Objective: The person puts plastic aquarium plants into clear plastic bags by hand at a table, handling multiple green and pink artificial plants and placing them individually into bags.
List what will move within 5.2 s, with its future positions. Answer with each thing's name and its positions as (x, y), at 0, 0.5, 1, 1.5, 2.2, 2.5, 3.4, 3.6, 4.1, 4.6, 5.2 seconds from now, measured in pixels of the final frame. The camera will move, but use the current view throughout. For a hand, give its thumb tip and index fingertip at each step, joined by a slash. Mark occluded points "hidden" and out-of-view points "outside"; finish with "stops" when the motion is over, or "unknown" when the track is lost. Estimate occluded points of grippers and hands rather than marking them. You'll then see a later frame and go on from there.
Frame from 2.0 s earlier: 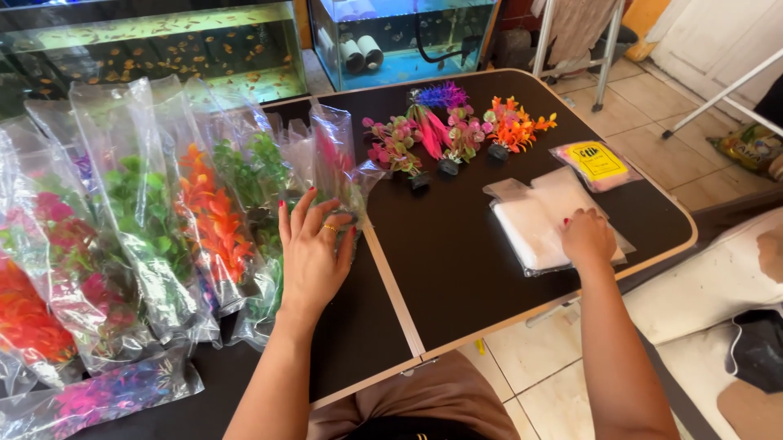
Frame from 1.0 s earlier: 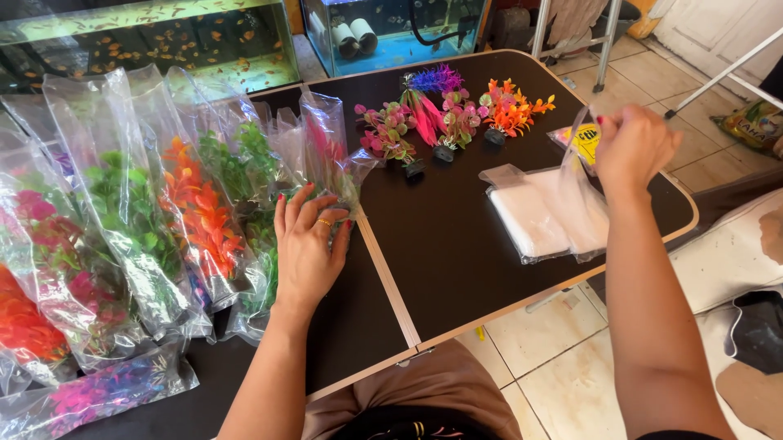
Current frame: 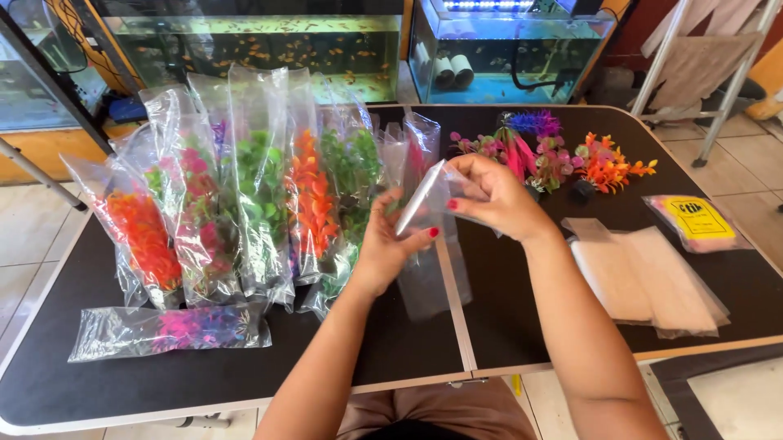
long clear plastic bag: (433, 244) (424, 217) (421, 179) (407, 273) (417, 293) (420, 294) (429, 292) (435, 293) (420, 296) (413, 284) (433, 252)
pink and green round-leaf plastic plant: (480, 149) (480, 149) (480, 149) (480, 149) (480, 149) (480, 149) (526, 152) (474, 155) (434, 165) (475, 148) (514, 141)
left hand: (434, 233)/(400, 194) (391, 205)/(395, 200) (368, 192)/(361, 178) (389, 198)/(375, 213) (416, 217)/(406, 223) (421, 222)/(411, 229) (410, 212)/(409, 217) (399, 208)/(399, 219) (438, 226)/(424, 224) (442, 256)/(427, 252) (432, 274)/(432, 276)
right hand: (439, 205)/(439, 169) (499, 178)/(500, 177) (499, 203)/(498, 203) (476, 248)/(449, 200) (434, 217)/(434, 213) (475, 202)/(502, 169) (494, 174)/(493, 172) (469, 194)/(442, 186) (440, 205)/(436, 190) (467, 182)/(460, 176) (504, 169)/(492, 164)

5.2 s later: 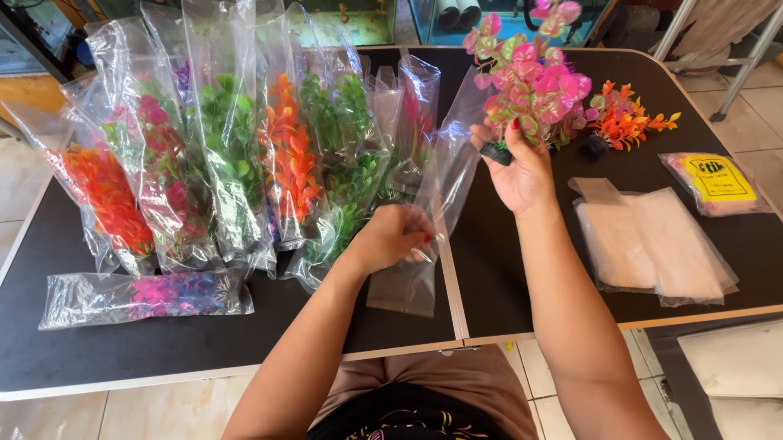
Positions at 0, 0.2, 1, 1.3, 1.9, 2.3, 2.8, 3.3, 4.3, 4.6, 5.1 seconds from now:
long clear plastic bag: (431, 214) (430, 218) (406, 274) (405, 292) (393, 293) (392, 294) (393, 295) (390, 293) (384, 302) (388, 302) (396, 302)
pink and green round-leaf plastic plant: (526, 88) (524, 91) (429, 124) (436, 117) (521, 103) (565, 122) (546, 124) (501, 166) (465, 182) (448, 138) (433, 115)
left hand: (429, 238)/(429, 240) (444, 219)/(431, 219) (423, 185)/(413, 185) (422, 182)/(412, 189) (432, 197)/(406, 175) (432, 194)/(405, 170) (434, 194)/(406, 169) (424, 191)/(401, 161) (431, 198)/(413, 155) (438, 204)/(422, 163) (412, 174)/(397, 165)
right hand: (513, 121)/(499, 115) (505, 128)/(489, 120) (449, 168)/(445, 149) (454, 169)/(448, 150) (500, 130)/(483, 122) (468, 167)/(481, 140) (444, 166)/(466, 148) (451, 188)/(460, 161) (443, 184)/(453, 176) (424, 189)/(430, 166) (407, 208)/(406, 156)

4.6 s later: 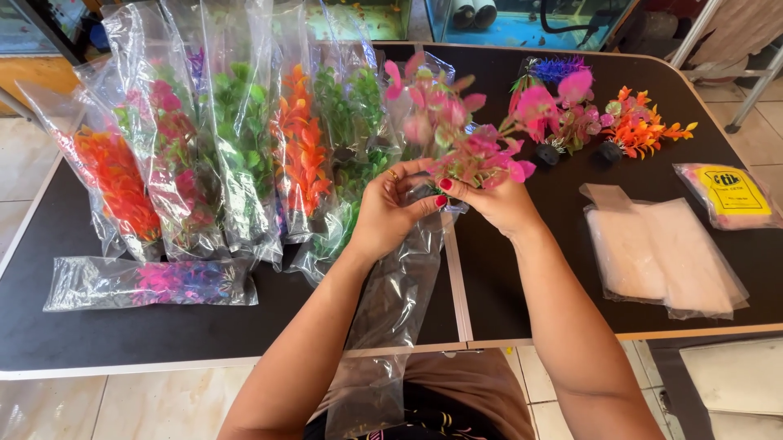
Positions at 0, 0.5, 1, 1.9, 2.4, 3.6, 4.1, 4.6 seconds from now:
long clear plastic bag: (394, 299) (402, 299) (414, 293) (412, 299) (421, 299) (465, 282) (463, 288) (461, 295)
pink and green round-leaf plastic plant: (462, 137) (448, 113) (466, 106) (432, 132) (415, 132) (420, 133) (419, 128) (420, 146)
left hand: (449, 204)/(435, 161) (424, 172)/(409, 162) (423, 167)/(425, 175) (409, 163)/(415, 180) (431, 176)/(403, 146) (417, 175)/(393, 172) (424, 180)/(424, 179) (411, 171)/(413, 180)
right hand: (436, 188)/(443, 164) (418, 206)/(419, 153) (441, 171)/(441, 152) (442, 195)/(439, 197) (436, 181)/(431, 174) (448, 160)/(456, 178) (448, 158)/(456, 178) (453, 183)/(464, 156)

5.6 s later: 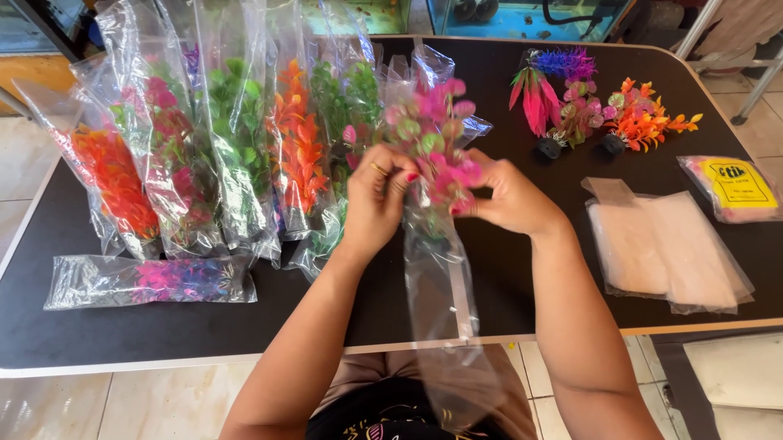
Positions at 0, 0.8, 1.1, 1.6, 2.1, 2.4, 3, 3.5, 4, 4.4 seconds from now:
long clear plastic bag: (443, 299) (434, 294) (407, 294) (461, 261) (460, 261) (458, 262) (408, 295) (408, 285) (442, 285) (453, 285)
pink and green round-leaf plastic plant: (428, 156) (425, 174) (406, 158) (420, 131) (416, 123) (422, 121) (443, 152) (425, 145) (426, 147) (425, 152)
left hand: (415, 168)/(414, 174) (405, 165)/(409, 174) (393, 153)/(394, 160) (413, 162)/(414, 159) (418, 165)/(413, 166) (415, 171)/(408, 168) (413, 186)/(416, 179) (412, 169)/(406, 172) (421, 175)/(388, 163) (425, 178)/(420, 176)
right hand: (438, 213)/(439, 200) (437, 193)/(428, 202) (428, 219)/(420, 175) (450, 154)/(467, 132) (452, 149)/(459, 138) (463, 153)/(463, 150) (464, 197)/(464, 175) (438, 189)/(443, 197) (446, 188)/(454, 193) (436, 180)/(445, 189)

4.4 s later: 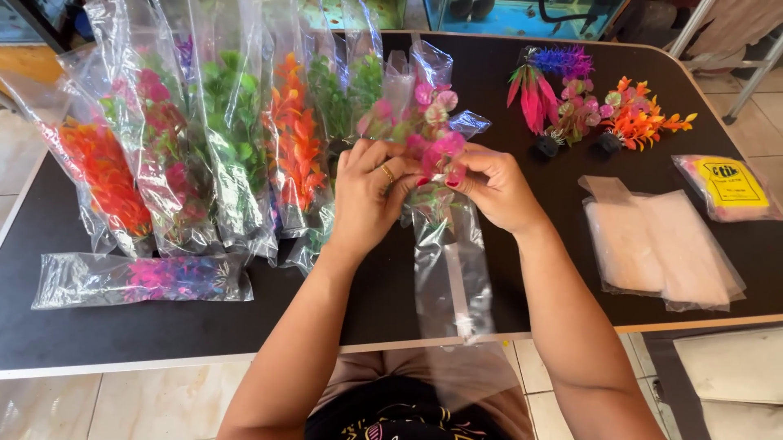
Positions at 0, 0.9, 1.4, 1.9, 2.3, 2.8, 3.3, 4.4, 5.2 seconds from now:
long clear plastic bag: (453, 284) (456, 286) (456, 290) (432, 283) (434, 261) (426, 252) (408, 263) (418, 241) (439, 242)
pink and green round-leaf plastic plant: (426, 149) (431, 168) (448, 175) (449, 164) (443, 172) (435, 160) (431, 178) (422, 172) (413, 174)
left hand: (425, 176)/(420, 174) (407, 168)/(407, 176) (431, 201)/(427, 176) (429, 179)/(422, 176) (421, 193)/(417, 190) (426, 183)/(405, 157) (435, 200)/(423, 169) (403, 159)/(395, 160) (380, 150)/(363, 144)
right hand: (436, 178)/(444, 187) (433, 190)/(453, 143) (468, 183)/(476, 193) (483, 188)/(485, 182) (504, 172)/(490, 152) (474, 179)/(463, 172) (480, 196)/(460, 201) (471, 175)/(459, 116) (446, 275)/(418, 224)

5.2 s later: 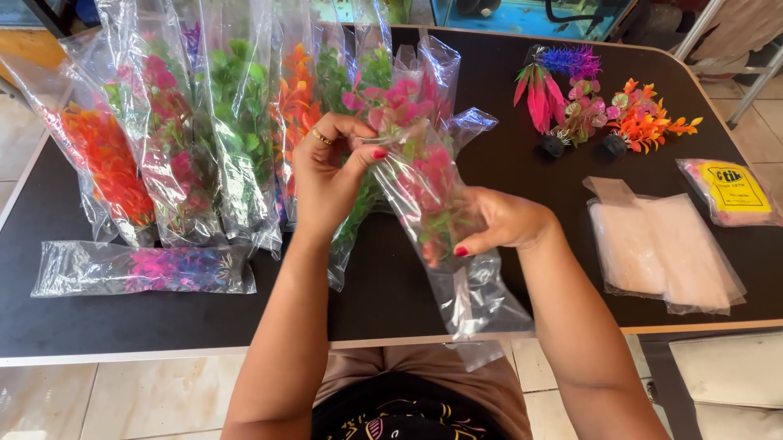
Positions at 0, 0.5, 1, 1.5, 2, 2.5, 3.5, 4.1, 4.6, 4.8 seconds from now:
long clear plastic bag: (447, 238) (469, 240) (454, 254) (457, 244) (451, 261) (435, 295) (422, 254) (425, 232) (434, 233) (442, 238)
pink and green round-leaf plastic plant: (422, 169) (443, 190) (443, 185) (435, 200) (437, 209) (430, 253) (445, 219) (454, 198) (467, 195) (476, 202)
left hand: (390, 143)/(372, 137) (375, 135)/(372, 143) (414, 165)/(412, 162) (401, 169)/(387, 179) (410, 164)/(411, 173) (428, 173)/(430, 183) (465, 242)/(449, 221) (459, 225)/(450, 210) (456, 236)/(449, 214) (458, 251)/(459, 223)
right hand: (452, 272)/(425, 220) (475, 274)/(463, 265) (441, 199)/(424, 170) (431, 221)/(449, 215) (433, 222)/(430, 184) (427, 220)/(436, 213) (461, 168)/(462, 162) (493, 146)/(495, 150) (526, 149)/(534, 138) (545, 148)/(543, 120)

